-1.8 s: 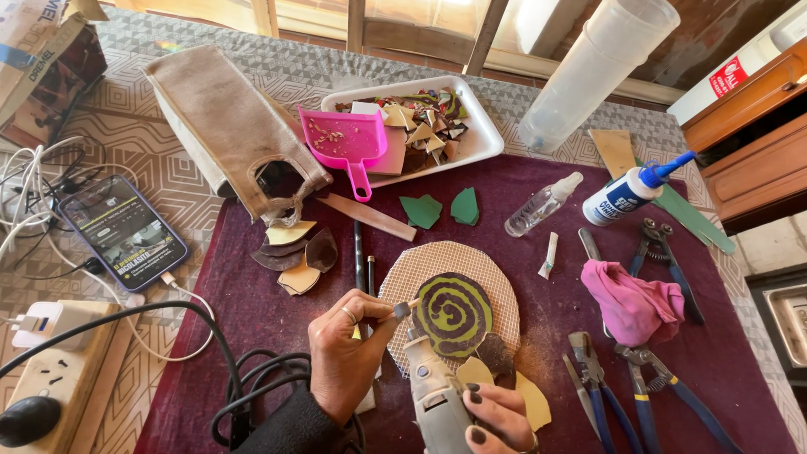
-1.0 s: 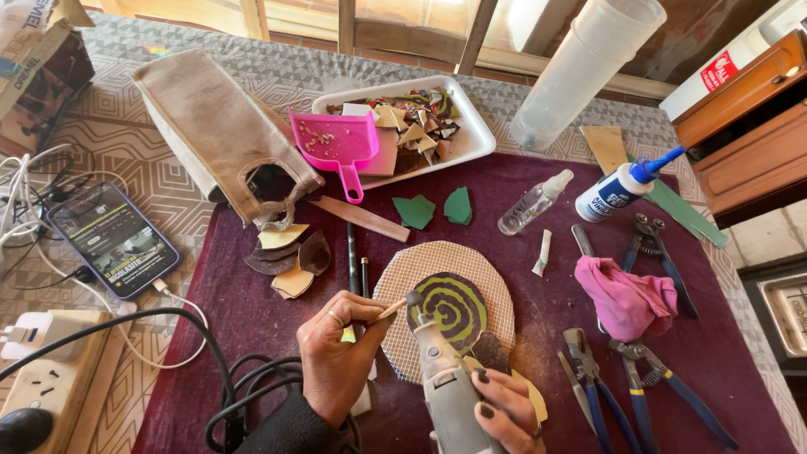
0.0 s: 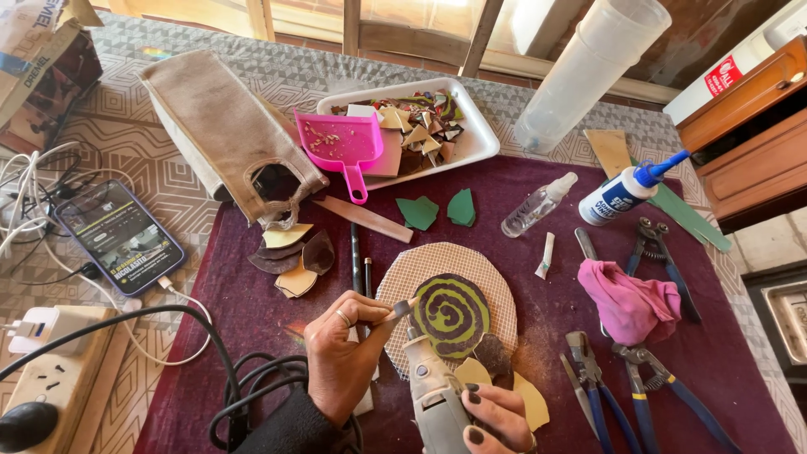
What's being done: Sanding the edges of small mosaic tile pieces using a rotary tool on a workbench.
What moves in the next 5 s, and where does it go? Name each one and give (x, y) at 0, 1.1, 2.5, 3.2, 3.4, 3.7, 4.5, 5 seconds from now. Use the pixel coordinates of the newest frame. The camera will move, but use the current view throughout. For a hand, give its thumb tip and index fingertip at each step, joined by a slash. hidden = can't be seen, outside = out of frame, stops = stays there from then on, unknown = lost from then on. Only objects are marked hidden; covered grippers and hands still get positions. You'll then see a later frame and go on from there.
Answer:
grey rotary tool: (439, 404) (525, 377) (564, 411) (495, 393) (482, 391) (474, 392) (477, 393) (462, 396)
dark brown leaf-shaped tile piece: (395, 310) (308, 243) (309, 271) stops
dark brown leaf-shaped tile piece: (493, 357) hidden (451, 302) (404, 301) stops
left hand: (396, 316)/(382, 319) (292, 255)/(290, 243) (453, 310)/(447, 275) (403, 309)/(397, 300) (399, 311)/(395, 302) (402, 311)/(399, 303) (405, 311)/(398, 306) (404, 313)/(398, 310)
right hand: (434, 435)/(473, 419) (556, 405)/(563, 386) (532, 420)/(608, 419) (471, 408)/(525, 380) (460, 411)/(511, 386) (454, 415)/(504, 388) (454, 414)/(510, 397) (443, 428)/(492, 402)

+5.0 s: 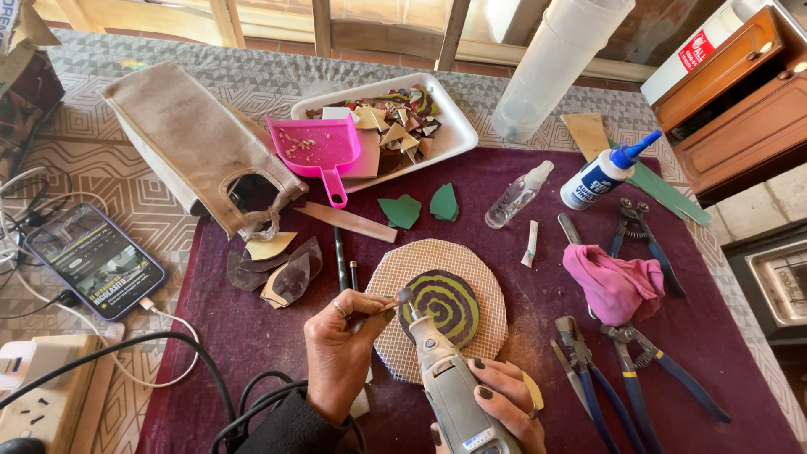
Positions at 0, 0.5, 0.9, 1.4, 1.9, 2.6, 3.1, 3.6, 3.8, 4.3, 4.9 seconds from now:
right hand: (436, 424)/(482, 394) (441, 421)/(492, 393) (440, 420)/(491, 394) (438, 421)/(489, 394) (438, 422)/(488, 393) (438, 428)/(489, 400) (437, 426)/(487, 398) (436, 425)/(488, 399) (446, 414)/(500, 391) (433, 434)/(486, 405) (438, 427)/(489, 403)

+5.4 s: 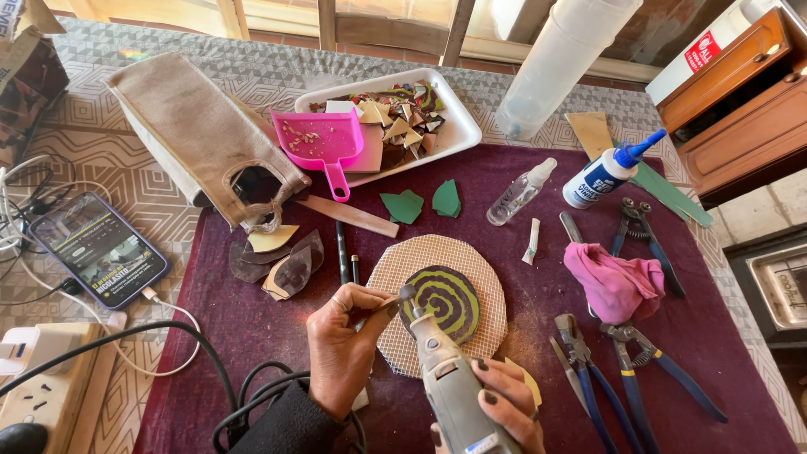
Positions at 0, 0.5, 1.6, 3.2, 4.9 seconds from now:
dark brown leaf-shaped tile piece: (388, 300) (388, 300) (388, 303) (398, 298) (478, 314)
left hand: (394, 307)/(384, 308) (393, 308)/(385, 308) (394, 310)/(383, 311) (396, 310)/(397, 293) (480, 322)/(486, 308)

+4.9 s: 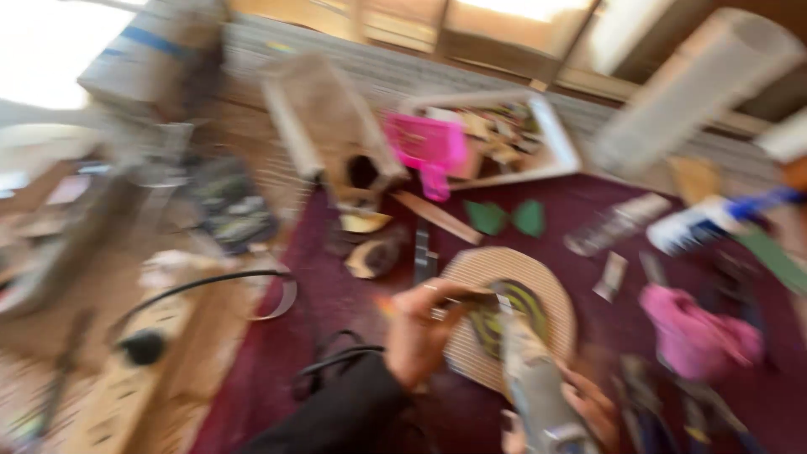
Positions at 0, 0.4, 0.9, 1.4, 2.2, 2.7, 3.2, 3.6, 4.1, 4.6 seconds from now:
dark brown leaf-shaped tile piece: (472, 298) (394, 287) stops
left hand: (473, 306)/(479, 292) (388, 297)/(386, 278) stops

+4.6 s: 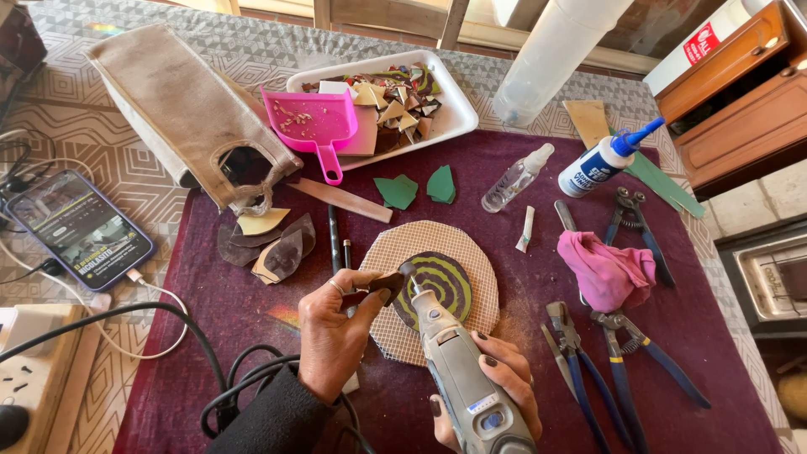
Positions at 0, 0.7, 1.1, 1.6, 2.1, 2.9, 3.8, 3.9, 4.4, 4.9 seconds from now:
grey rotary tool: (456, 366) (458, 370) (454, 370) (468, 365) (459, 370) (456, 370) (440, 381) (452, 375) stops
right hand: (442, 397)/(491, 364) (442, 399)/(491, 366) (440, 399)/(488, 366) (449, 394)/(501, 366) (438, 399)/(491, 370) (438, 399)/(488, 371) (421, 418)/(473, 389) (431, 403)/(484, 383) stops

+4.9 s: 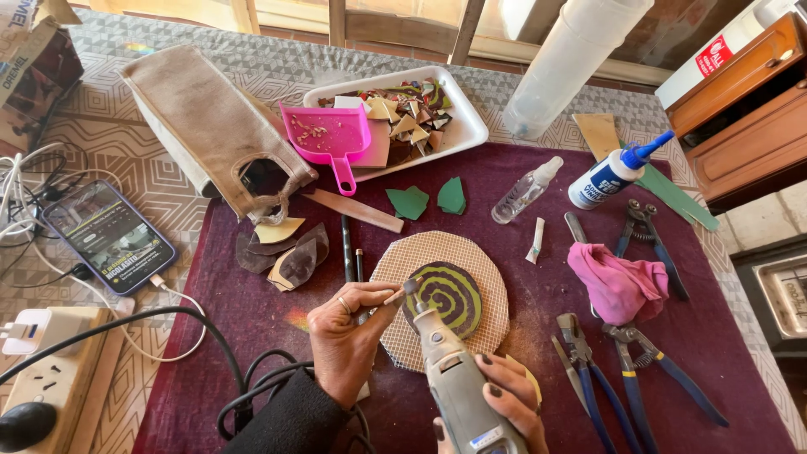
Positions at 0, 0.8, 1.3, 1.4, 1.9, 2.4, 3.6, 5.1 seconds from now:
grey rotary tool: (458, 383) (440, 395) (436, 396) (444, 389) (451, 388) (466, 377) (447, 391) (460, 384)
right hand: (436, 416)/(491, 391) (424, 428)/(476, 399) (424, 430)/(473, 402) (427, 428)/(481, 400) (432, 420)/(483, 394) (442, 403)/(495, 386) (429, 422)/(481, 398) (436, 418)/(493, 395)

